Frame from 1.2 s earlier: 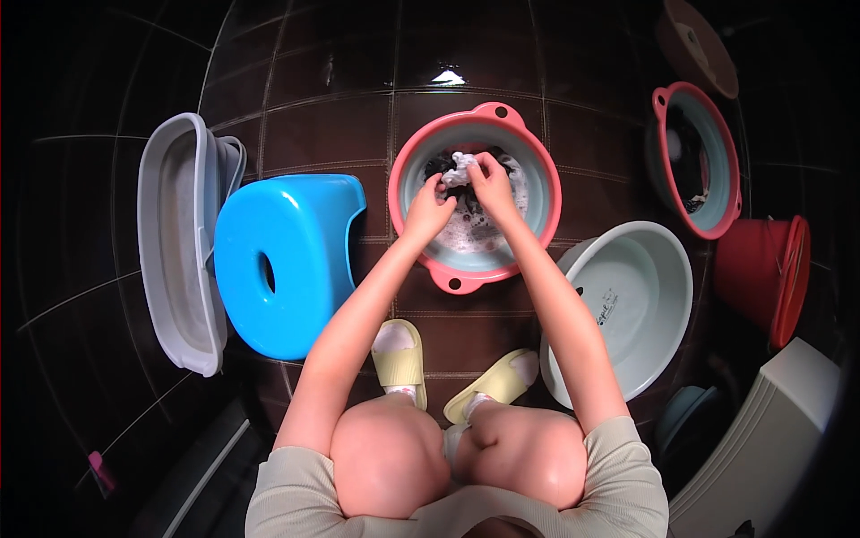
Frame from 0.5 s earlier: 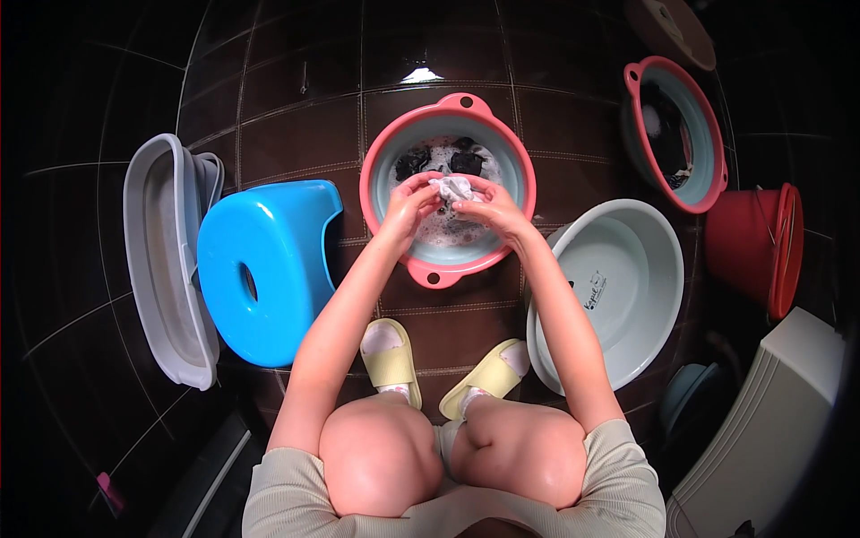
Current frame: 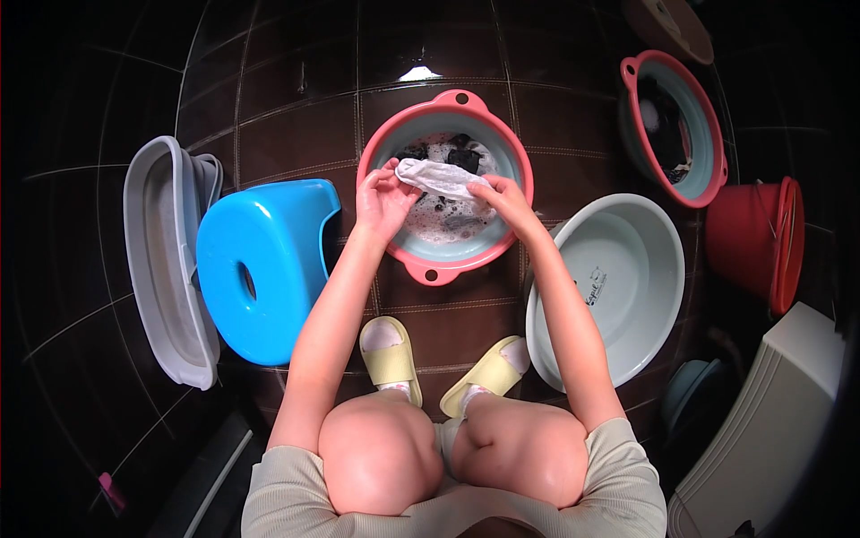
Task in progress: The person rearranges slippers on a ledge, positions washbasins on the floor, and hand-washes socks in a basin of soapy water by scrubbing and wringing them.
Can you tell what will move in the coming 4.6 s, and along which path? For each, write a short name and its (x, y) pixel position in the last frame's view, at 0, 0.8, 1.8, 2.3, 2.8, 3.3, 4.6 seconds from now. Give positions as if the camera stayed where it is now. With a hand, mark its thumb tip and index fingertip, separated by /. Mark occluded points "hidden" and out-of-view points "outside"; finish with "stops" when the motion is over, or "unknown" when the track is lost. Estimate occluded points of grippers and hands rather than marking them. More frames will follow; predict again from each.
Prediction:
white sock: (441, 179) (447, 188) (449, 211) (447, 221) (446, 216) (436, 224) (448, 217)
left hand: (394, 171)/(394, 159) (384, 160)/(385, 151) (443, 203)/(423, 206) (432, 207)/(424, 202) (445, 166)/(454, 187) (439, 166)/(452, 182) (431, 201)/(419, 207)
right hand: (468, 191)/(467, 194) (509, 157)/(494, 151) (462, 197)/(475, 193) (467, 198)/(476, 198) (447, 178)/(450, 192) (435, 174)/(436, 187) (472, 203)/(473, 203)

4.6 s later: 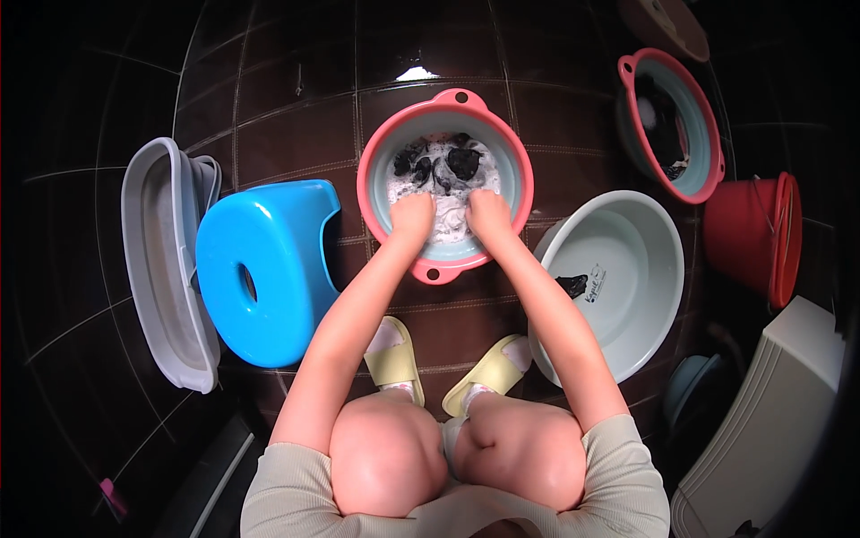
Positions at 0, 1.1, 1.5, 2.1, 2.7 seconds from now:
white sock: (450, 217) (466, 217) (435, 205) (462, 194) (448, 222)
left hand: (433, 201)/(421, 207) (451, 168)/(462, 190) (435, 158)/(452, 175) (457, 208)/(464, 184) (439, 203)/(431, 203)
right hand: (474, 203)/(475, 203) (453, 180)/(454, 193) (446, 173)/(442, 188) (472, 187)/(468, 184) (456, 200)/(468, 200)

